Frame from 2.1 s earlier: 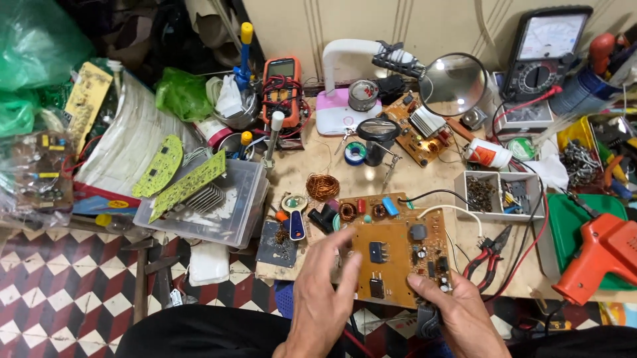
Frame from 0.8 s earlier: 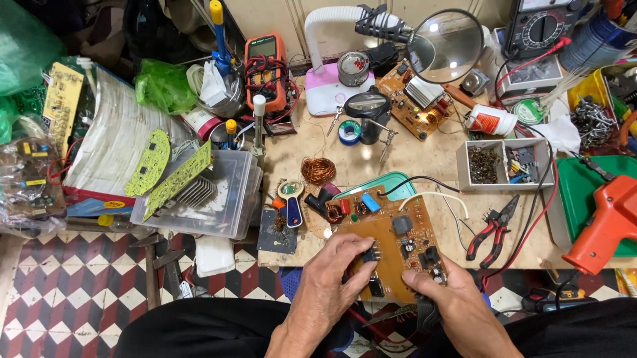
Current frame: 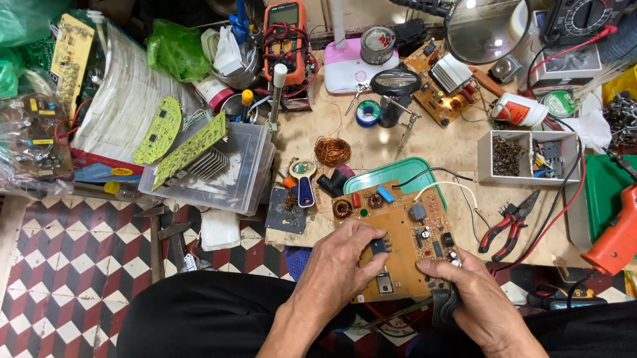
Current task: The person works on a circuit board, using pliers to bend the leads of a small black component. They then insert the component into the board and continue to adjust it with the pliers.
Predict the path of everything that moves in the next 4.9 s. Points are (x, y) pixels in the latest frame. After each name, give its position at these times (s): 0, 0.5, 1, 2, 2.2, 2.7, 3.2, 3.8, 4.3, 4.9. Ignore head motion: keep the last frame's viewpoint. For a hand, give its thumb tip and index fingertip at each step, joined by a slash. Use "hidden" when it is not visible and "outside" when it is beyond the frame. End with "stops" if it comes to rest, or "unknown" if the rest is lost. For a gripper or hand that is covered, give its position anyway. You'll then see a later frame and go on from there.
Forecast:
brown circuit board with wires and ribbon cable: (400, 244) (400, 243) (401, 244) (400, 241) (397, 238) (389, 235) (390, 235) (391, 234) (392, 233) (401, 228)
small black component with leads: (378, 246) (378, 245) (380, 245) (380, 243) (377, 239) (371, 233) (372, 232) (371, 233) (372, 233) (378, 227)
left hand: (385, 258)/(384, 234) (385, 257)/(383, 232) (385, 258)/(385, 232) (383, 257)/(385, 229) (381, 252)/(379, 223) (373, 239)/(366, 230) (376, 238)/(367, 230) (375, 238)/(367, 229) (376, 239)/(367, 229) (384, 232)/(373, 225)
right hand: (420, 264)/(421, 242) (418, 263)/(412, 248) (416, 263)/(409, 245) (414, 267)/(408, 241) (409, 263)/(407, 231) (398, 265)/(398, 235) (398, 266)/(400, 232) (401, 265)/(399, 231) (403, 264)/(401, 230) (410, 263)/(413, 230)

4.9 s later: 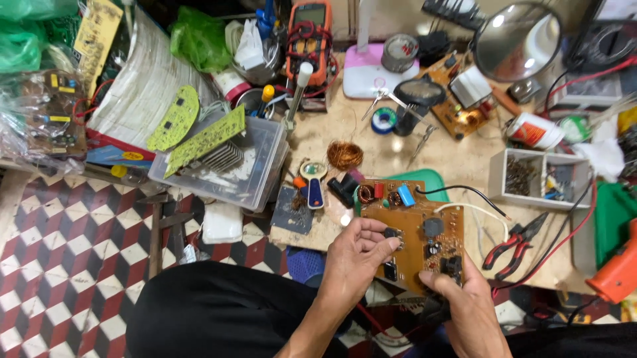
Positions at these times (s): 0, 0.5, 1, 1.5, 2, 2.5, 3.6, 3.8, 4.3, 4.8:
brown circuit board with wires and ribbon cable: (414, 237) (456, 219) (454, 222) (450, 221) (443, 224) (429, 226) (422, 224) stops
small black component with leads: (391, 234) (430, 214) (425, 216) (418, 216) (417, 217) (409, 222) (403, 221) stops
left hand: (398, 240)/(386, 232) (435, 222)/(424, 211) (432, 223)/(418, 209) (426, 222)/(414, 214) (423, 225)/(412, 216) (415, 229)/(407, 216) (409, 230)/(399, 218) (409, 230)/(399, 219) (409, 231)/(398, 218) (406, 227)/(398, 218)
right hand: (422, 273)/(425, 240) (465, 256)/(478, 228) (462, 257)/(470, 231) (458, 256)/(469, 225) (451, 259)/(464, 219) (436, 255)/(441, 225) (432, 253)/(433, 235) (432, 255)/(434, 234) (432, 259)/(435, 229) (432, 262)/(435, 234)

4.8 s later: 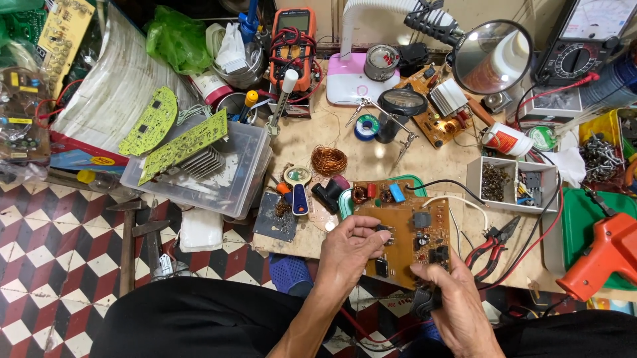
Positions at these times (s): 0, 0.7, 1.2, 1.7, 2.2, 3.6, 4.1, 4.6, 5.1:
brown circuit board with wires and ribbon cable: (403, 234) (402, 235) (402, 234) (409, 233) (414, 231) (414, 238) (402, 230) (393, 216) (391, 217)
small black component with leads: (382, 230) (383, 231) (385, 230) (394, 235) (396, 235) (396, 234) (391, 226) (386, 217) (400, 223)
left hand: (389, 235)/(380, 226) (388, 235)/(379, 227) (389, 236)/(385, 225) (395, 247)/(392, 221) (398, 249)/(397, 223) (400, 245)/(399, 224) (392, 239)/(391, 218) (389, 226)/(388, 206) (404, 233)/(403, 216)
right hand: (414, 269)/(417, 240) (413, 269)/(418, 229) (411, 264)/(413, 227) (414, 261)/(413, 228) (426, 259)/(436, 230) (441, 245)/(436, 242) (432, 240)/(430, 234) (426, 222)/(435, 217) (426, 233)/(426, 221)

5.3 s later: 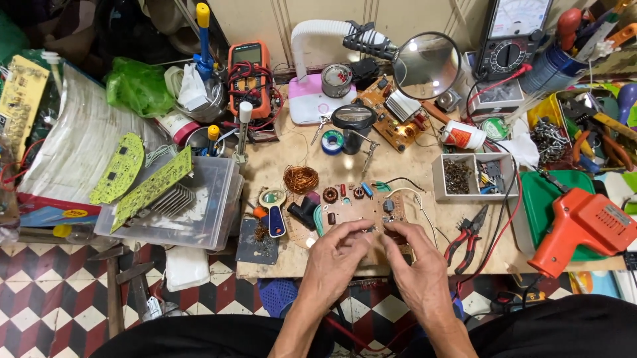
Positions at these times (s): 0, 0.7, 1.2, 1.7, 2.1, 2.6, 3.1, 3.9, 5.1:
small black component with leads: (367, 230) (364, 235) (360, 237) stops
red and black needle-nose pliers: (470, 232) (473, 230) (442, 275) (393, 280) (393, 276) (394, 275) (395, 277) stops
left hand: (370, 238)/(374, 225) (366, 235)/(375, 226) (369, 242)/(373, 229) (359, 241)/(367, 229) (360, 243)/(367, 229) (359, 243)/(366, 231) (359, 243)/(367, 232) (361, 243)/(367, 231) (359, 243)/(362, 229)
right hand: (386, 241)/(387, 225) (454, 239)/(472, 239) (440, 290)/(426, 274) (398, 296)/(382, 290) (401, 294)/(387, 299) (400, 294)/(387, 293) (400, 293)/(392, 302) (401, 292)/(399, 306) (402, 300)/(388, 301)

